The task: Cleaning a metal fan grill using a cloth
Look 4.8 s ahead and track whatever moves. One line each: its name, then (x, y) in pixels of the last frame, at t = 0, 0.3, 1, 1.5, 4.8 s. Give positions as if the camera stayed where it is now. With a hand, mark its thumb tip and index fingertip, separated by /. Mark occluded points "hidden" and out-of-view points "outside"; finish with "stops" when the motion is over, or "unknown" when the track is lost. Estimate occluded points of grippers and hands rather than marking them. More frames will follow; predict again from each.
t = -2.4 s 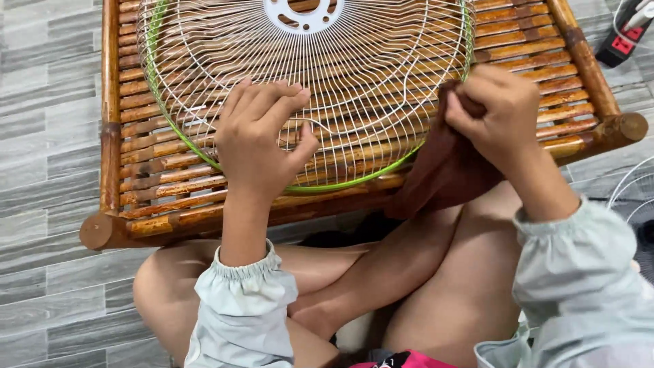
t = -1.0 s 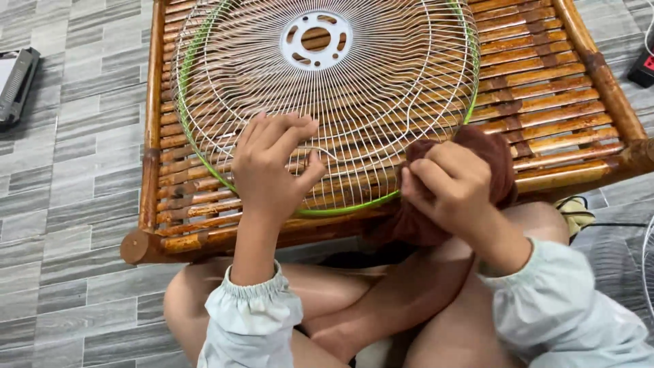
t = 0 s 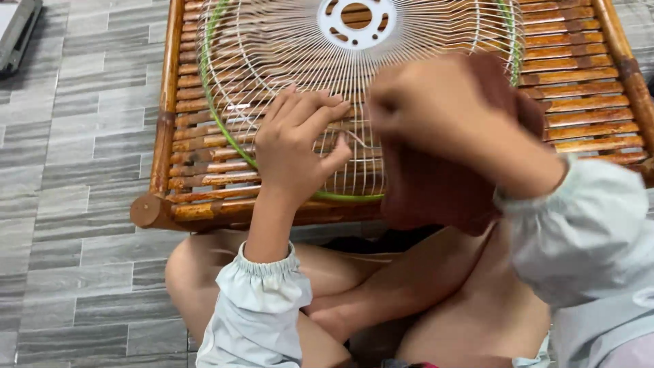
white wire fan grill with green rim: (357, 19) (349, 22) (356, 24) (340, 33) (355, 28)
reddish-brown cloth: (450, 164) (436, 151) (431, 140) (420, 125) (414, 106)
left hand: (340, 133)/(347, 109) (340, 134)/(343, 114) (348, 138)/(322, 120) (343, 138)/(318, 129) (349, 144)/(337, 109)
right hand: (378, 105)/(391, 107) (354, 77)/(375, 75) (352, 59)/(375, 62) (346, 31)/(368, 33) outside

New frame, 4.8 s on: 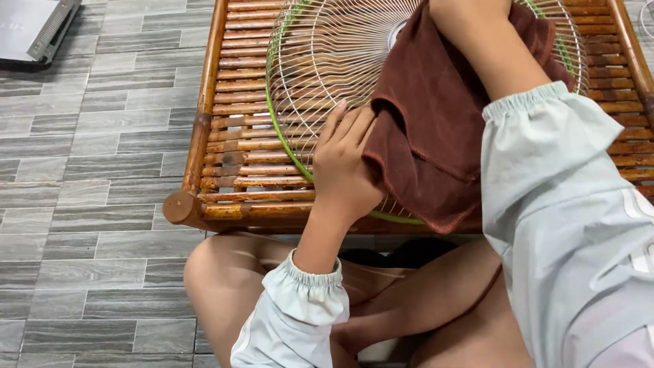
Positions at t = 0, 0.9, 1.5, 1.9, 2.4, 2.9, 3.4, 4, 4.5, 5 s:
white wire fan grill with green rim: (419, 41) (425, 40) (428, 47) (432, 46) (432, 47) (432, 48) (429, 49) (431, 53) (422, 60) (446, 57)
reddish-brown cloth: (445, 123) (444, 141) (473, 151) (481, 154) (486, 145) (485, 149) (479, 156) (471, 142) (412, 134) (454, 177)
left hand: (395, 152)/(389, 117) (381, 139)/(384, 116) (402, 151)/(399, 127) (404, 153)/(402, 129) (404, 153)/(402, 126) (404, 154)/(402, 127) (405, 156)/(402, 130) (402, 158)/(396, 130) (390, 168)/(387, 140) (405, 166)/(403, 139)
right hand: (425, 10)/(435, 5) (401, 40)/(404, 32) (425, 62)/(421, 54) (436, 70)/(439, 61) (456, 50)/(452, 36) (461, 44)/(459, 31) (417, 60)/(426, 51) (461, 33)/(469, 29) (384, 32)/(389, 33) (396, 85)/(402, 90)

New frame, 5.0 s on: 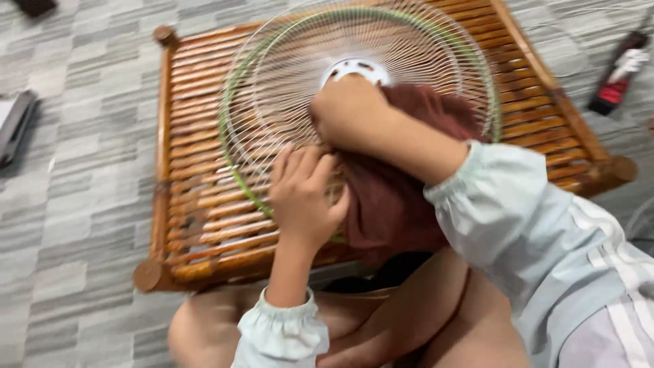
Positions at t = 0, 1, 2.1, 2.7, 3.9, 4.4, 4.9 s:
white wire fan grill with green rim: (356, 87) (351, 82) (368, 101) (235, 115) (330, 101) (323, 92) (317, 91)
reddish-brown cloth: (399, 184) (432, 193) (490, 231) (478, 232) (480, 219) (524, 194) (398, 147)
left hand: (343, 185)/(335, 161) (342, 208)/(333, 175) (369, 245)/(361, 212) (135, 173)/(60, 164) (247, 178)/(216, 166) (196, 151)/(204, 153) (223, 156)/(180, 141)
right hand: (327, 115)/(335, 118) (404, 132)/(414, 121) (529, 192)/(535, 176) (522, 190)/(527, 180) (527, 179)/(533, 177) (603, 158)/(579, 146) (375, 129)/(363, 115)

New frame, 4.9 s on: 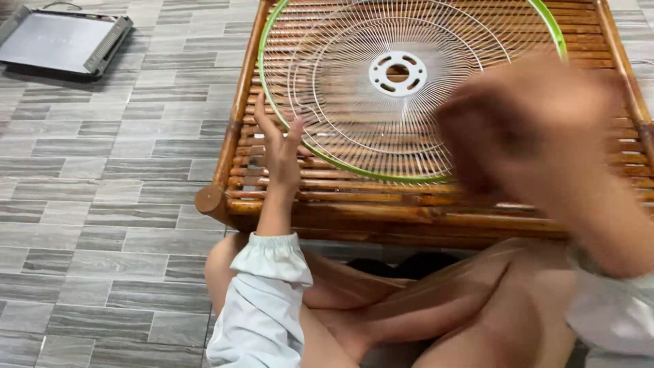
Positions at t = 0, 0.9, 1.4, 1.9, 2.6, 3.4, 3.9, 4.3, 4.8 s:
white wire fan grill with green rim: (398, 74) (417, 92) (417, 99) (401, 106) (401, 101) (404, 95) (414, 110) stops
reddish-brown cloth: (485, 138) (529, 147) (490, 156) (514, 157) (468, 164) (478, 153) (455, 212) (443, 210) (437, 198)
left hand: (299, 113)/(261, 91) (348, 188)/(328, 155) (346, 190)/(328, 162) (355, 213)/(325, 187) (358, 210)/(323, 190) (338, 185)/(318, 162) (299, 168)/(295, 149) (297, 165)/(299, 149) (298, 167)/(300, 151)
right hand: (467, 116)/(459, 99) (428, 184)/(422, 171) (446, 93)/(454, 66) (387, 196)/(355, 171) (402, 148)/(393, 132) (424, 120)/(417, 98) (402, 173)/(395, 156) (371, 176)/(357, 161) (383, 160)/(370, 145)

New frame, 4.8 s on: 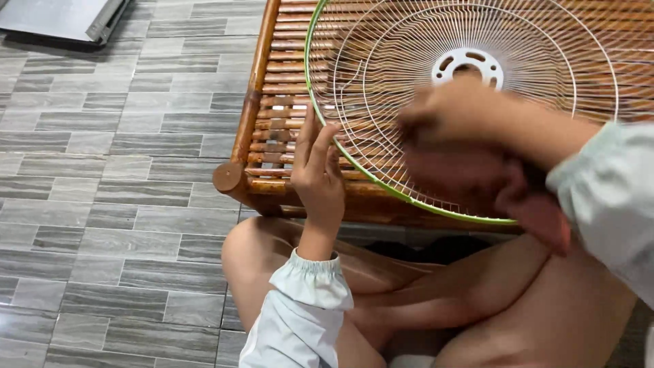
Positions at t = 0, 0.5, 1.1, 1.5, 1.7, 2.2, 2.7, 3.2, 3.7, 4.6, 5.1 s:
white wire fan grill with green rim: (467, 76) (463, 69) (469, 85) (478, 86) (482, 87) (492, 88) (483, 94) (511, 80) (509, 81) (503, 71) (503, 67)
reddish-brown cloth: (480, 176) (504, 156) (490, 200) (499, 189) (508, 183) (520, 179) (513, 190) (499, 177) (495, 189) (496, 184) (493, 173)
left hand: (336, 140)/(339, 122) (335, 143)/(342, 121) (333, 138)/(338, 115) (335, 136)/(334, 111) (336, 134)/(335, 108) (336, 133)/(340, 105) (482, 263)/(453, 205) (414, 179)/(396, 165) (428, 199)/(391, 172) (427, 190)/(390, 162) (429, 185)/(390, 159)
right hand: (419, 135)/(404, 119) (448, 110)/(443, 87) (435, 164)/(413, 155) (451, 154)/(426, 149) (470, 136)/(444, 132) (495, 115)/(471, 107) (472, 142)/(463, 120) (482, 131)/(468, 122) (468, 158)/(466, 164) (473, 148)/(473, 154) (488, 124)/(474, 123)

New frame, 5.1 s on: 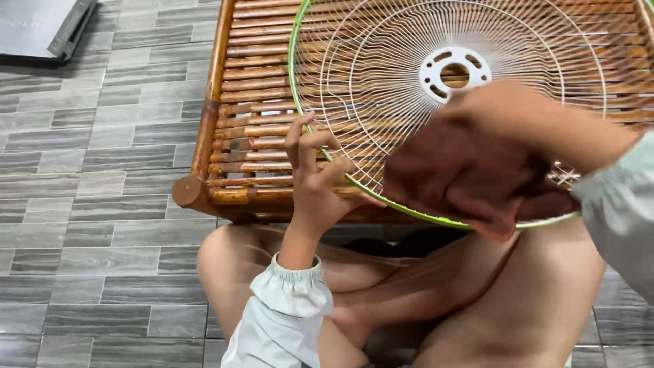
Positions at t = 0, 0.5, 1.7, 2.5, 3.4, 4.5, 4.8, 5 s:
white wire fan grill with green rim: (455, 76) (464, 75) (460, 78) (463, 78) (463, 69) (468, 79) (486, 83) (488, 89)
reddish-brown cloth: (465, 174) (470, 152) (614, 87) (529, 137) (508, 131) (535, 160) (528, 173) (502, 202)
left hand: (390, 199)/(352, 173) (348, 168)/(334, 161) (400, 216)/(355, 138) (393, 197)/(351, 165) (400, 195)/(346, 166) (397, 190)/(350, 159) (387, 184)/(350, 154) (364, 163)/(339, 110)
right hand: (457, 125)/(445, 123) (477, 104)/(465, 99) (524, 67)/(484, 55) (411, 177)/(406, 162) (410, 132)/(409, 118) (452, 184)/(437, 170) (469, 151)/(456, 132) (431, 189)/(427, 174)

